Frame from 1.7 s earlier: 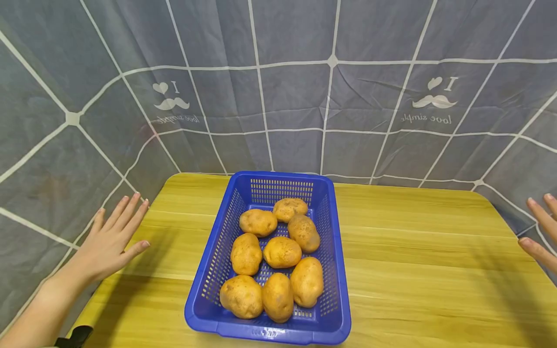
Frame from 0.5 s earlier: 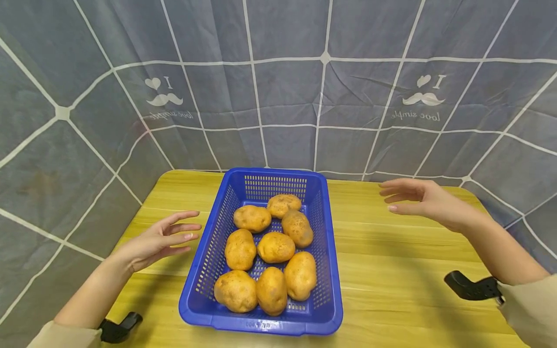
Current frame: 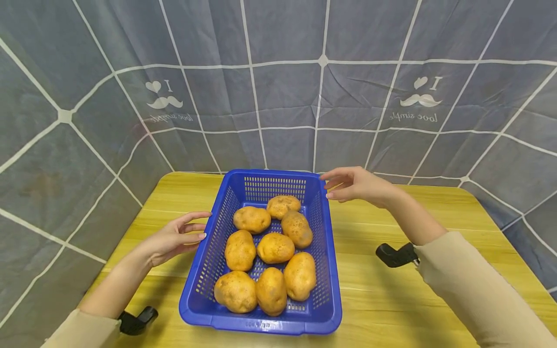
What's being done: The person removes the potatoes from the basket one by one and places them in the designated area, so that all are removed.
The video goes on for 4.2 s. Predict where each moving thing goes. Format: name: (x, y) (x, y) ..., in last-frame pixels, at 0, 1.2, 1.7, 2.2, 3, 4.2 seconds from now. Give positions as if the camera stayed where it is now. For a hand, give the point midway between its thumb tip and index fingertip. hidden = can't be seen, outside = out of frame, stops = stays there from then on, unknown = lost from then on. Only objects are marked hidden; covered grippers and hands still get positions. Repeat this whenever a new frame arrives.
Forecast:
brownish potato: (297, 228) (297, 228) (296, 229) (296, 229) (295, 219) (305, 198)
right hand: (322, 189) (283, 206) (284, 221) (284, 221) (284, 209) (300, 185)

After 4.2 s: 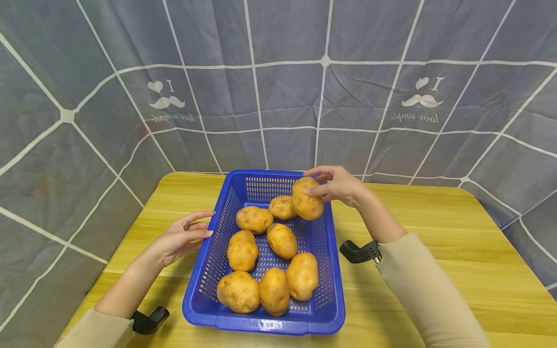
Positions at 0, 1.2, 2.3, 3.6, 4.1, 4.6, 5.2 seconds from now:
brownish potato: (307, 198) (343, 194) (353, 206) (350, 204) stops
right hand: (302, 185) (342, 180) (354, 192) (352, 191) (352, 190) (353, 190) (362, 186)

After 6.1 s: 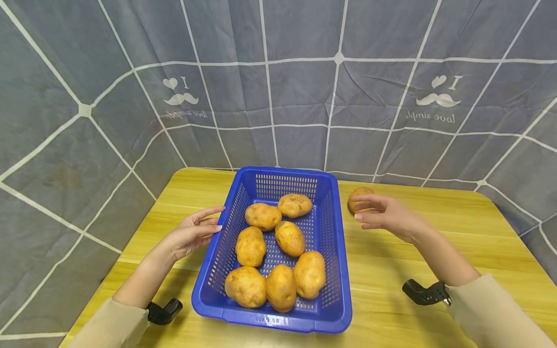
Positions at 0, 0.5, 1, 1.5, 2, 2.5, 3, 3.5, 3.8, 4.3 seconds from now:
smooth oval yellow potato: (281, 288) (281, 288) (281, 288) (281, 288) (281, 287) (281, 286) (283, 277) (289, 263) (292, 258) (299, 249)
right hand: (352, 209) (338, 230) (313, 246) (286, 267) (279, 279) (277, 282) (283, 265) (293, 253) (296, 247) (300, 235)

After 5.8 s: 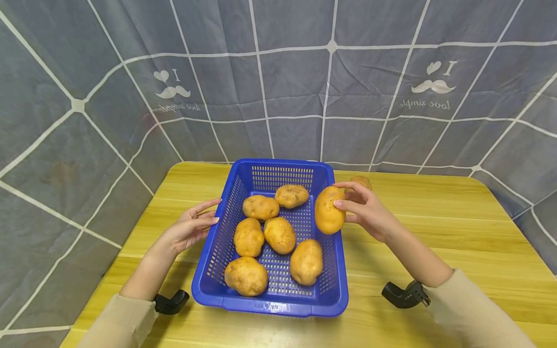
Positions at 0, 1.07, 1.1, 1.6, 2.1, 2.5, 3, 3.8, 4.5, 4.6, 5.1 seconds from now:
smooth oval yellow potato: (330, 210) (357, 194) (358, 194) (374, 190) (384, 191) (388, 195) (387, 197) (383, 191) (382, 184) stops
right hand: (332, 196) (363, 181) (364, 181) (382, 177) (393, 179) (395, 182) (393, 187) (391, 179) (391, 179) (393, 179) (396, 178)

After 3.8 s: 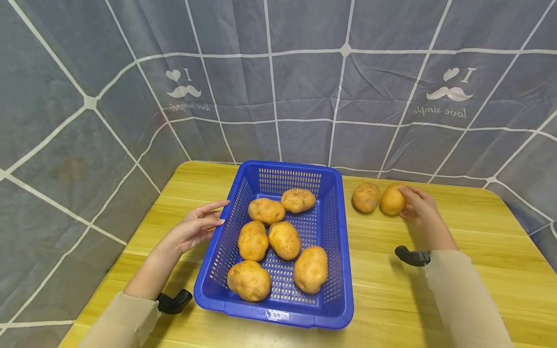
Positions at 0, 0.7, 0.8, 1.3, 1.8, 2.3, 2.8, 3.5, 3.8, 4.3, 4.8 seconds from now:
right hand: (402, 186) (402, 186) (404, 186) (407, 186) (385, 188) (336, 183) (308, 177) (287, 198) (284, 211) (281, 221) (278, 226)

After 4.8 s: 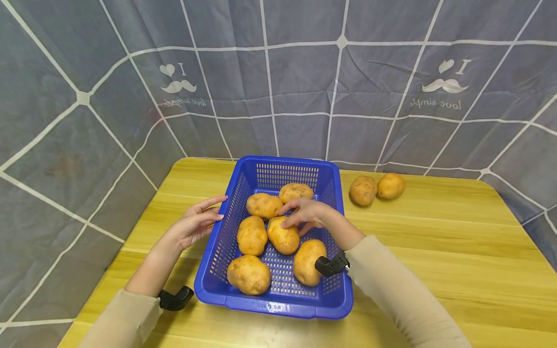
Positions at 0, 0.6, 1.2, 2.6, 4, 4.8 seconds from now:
speckled golden potato: (284, 235) (284, 236) (283, 232) (309, 196) (381, 193) (402, 206)
right hand: (277, 221) (275, 223) (275, 218) (310, 181) (386, 181) (410, 195)

